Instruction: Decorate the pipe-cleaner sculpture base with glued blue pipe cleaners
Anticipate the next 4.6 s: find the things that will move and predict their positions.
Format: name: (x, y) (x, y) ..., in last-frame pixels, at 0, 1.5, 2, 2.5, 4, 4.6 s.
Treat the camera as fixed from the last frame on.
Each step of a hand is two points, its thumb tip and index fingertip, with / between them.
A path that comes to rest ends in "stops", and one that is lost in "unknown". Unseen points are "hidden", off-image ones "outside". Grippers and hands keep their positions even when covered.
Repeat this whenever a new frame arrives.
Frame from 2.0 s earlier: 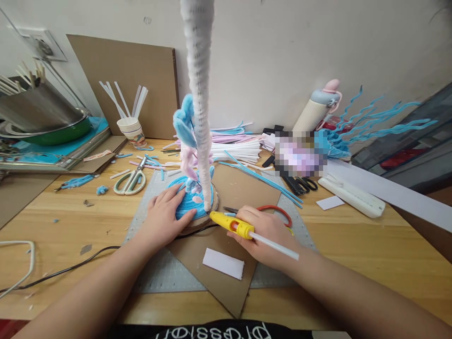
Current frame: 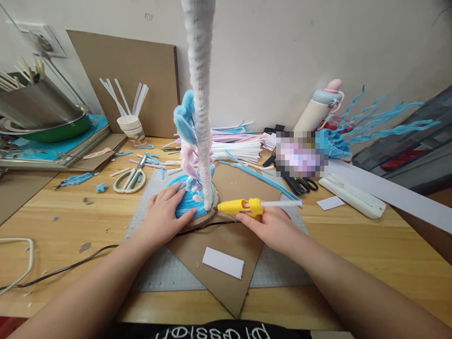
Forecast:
pipe-cleaner sculpture with white stem and round blue base: (202, 135) (201, 137) (195, 134) (145, 160) (144, 154) (146, 154)
yellow hot glue gun: (244, 206) (274, 194) stops
blue pipe cleaner: hidden (229, 261) (319, 147) (242, 200) (249, 222) (241, 232)
left hand: (193, 208)/(187, 190) outside (188, 177)/(187, 179) (210, 189)/(211, 184) (207, 188)/(214, 192) (205, 190)/(212, 194)
right hand: (240, 212)/(242, 214) (227, 237)/(223, 241) (315, 155)/(301, 148) (241, 198)/(228, 192) (237, 211)/(222, 201) (230, 219)/(217, 202)

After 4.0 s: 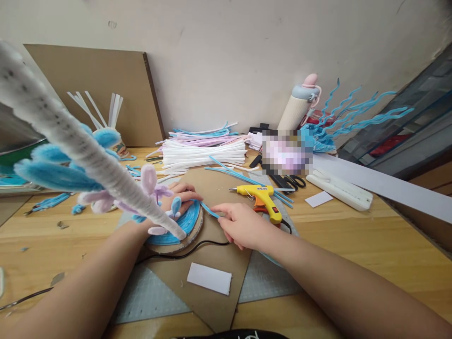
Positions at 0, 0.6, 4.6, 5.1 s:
pipe-cleaner sculpture with white stem and round blue base: (109, 174) (113, 173) (158, 142) (166, 143)
blue pipe cleaner: (237, 231) (229, 243) (219, 256) (221, 259)
left hand: (190, 200)/(199, 201) (189, 202)/(197, 204) (182, 193)/(185, 185) unknown
right hand: (222, 221)/(208, 211) (214, 231)/(202, 213) (206, 207)/(195, 211) (206, 206)/(195, 212)

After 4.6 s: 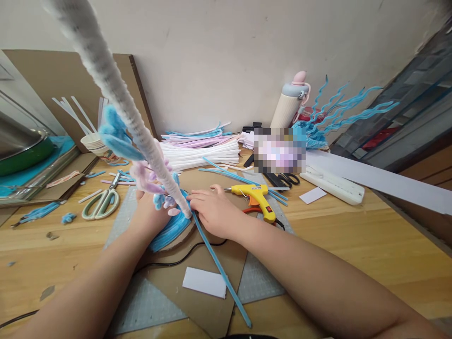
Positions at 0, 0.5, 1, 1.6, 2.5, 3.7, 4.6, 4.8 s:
pipe-cleaner sculpture with white stem and round blue base: (147, 146) (157, 146) (166, 146) (172, 147) (176, 148) (178, 148) stops
blue pipe cleaner: (215, 259) (216, 262) (217, 260) (223, 242) (225, 238) (215, 225) (205, 225) (204, 223)
right hand: (199, 210)/(188, 214) (200, 209)/(189, 215) (199, 211)/(191, 205) (205, 230)/(197, 220) (203, 225)/(192, 220) (199, 224)/(194, 227) (197, 227)/(195, 227) (201, 225)/(193, 225)

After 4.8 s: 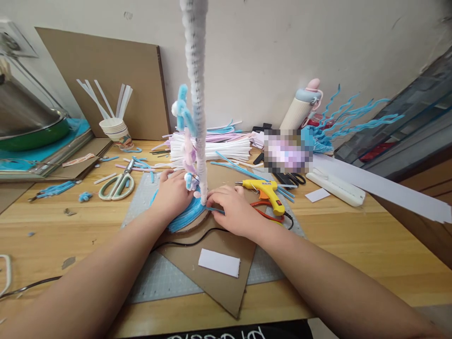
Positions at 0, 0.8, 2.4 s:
pipe-cleaner sculpture with white stem and round blue base: (198, 139) (199, 139) (183, 143)
right hand: (215, 211)/(209, 210) (215, 210)/(212, 210) (206, 212)/(211, 204)

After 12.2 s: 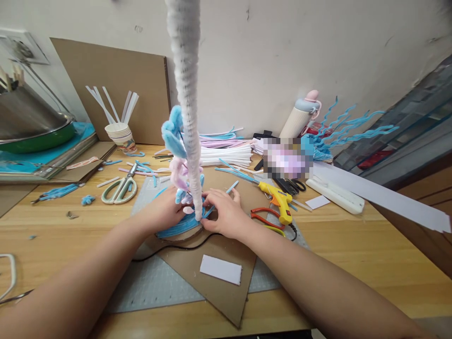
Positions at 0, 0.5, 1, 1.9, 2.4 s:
blue pipe cleaner: (210, 211) (213, 209) (213, 204) (208, 200) (207, 197)
right hand: (203, 222)/(206, 210) (203, 221)/(200, 191) (202, 221)/(199, 192) (202, 221)/(200, 190) (229, 182)/(226, 195)

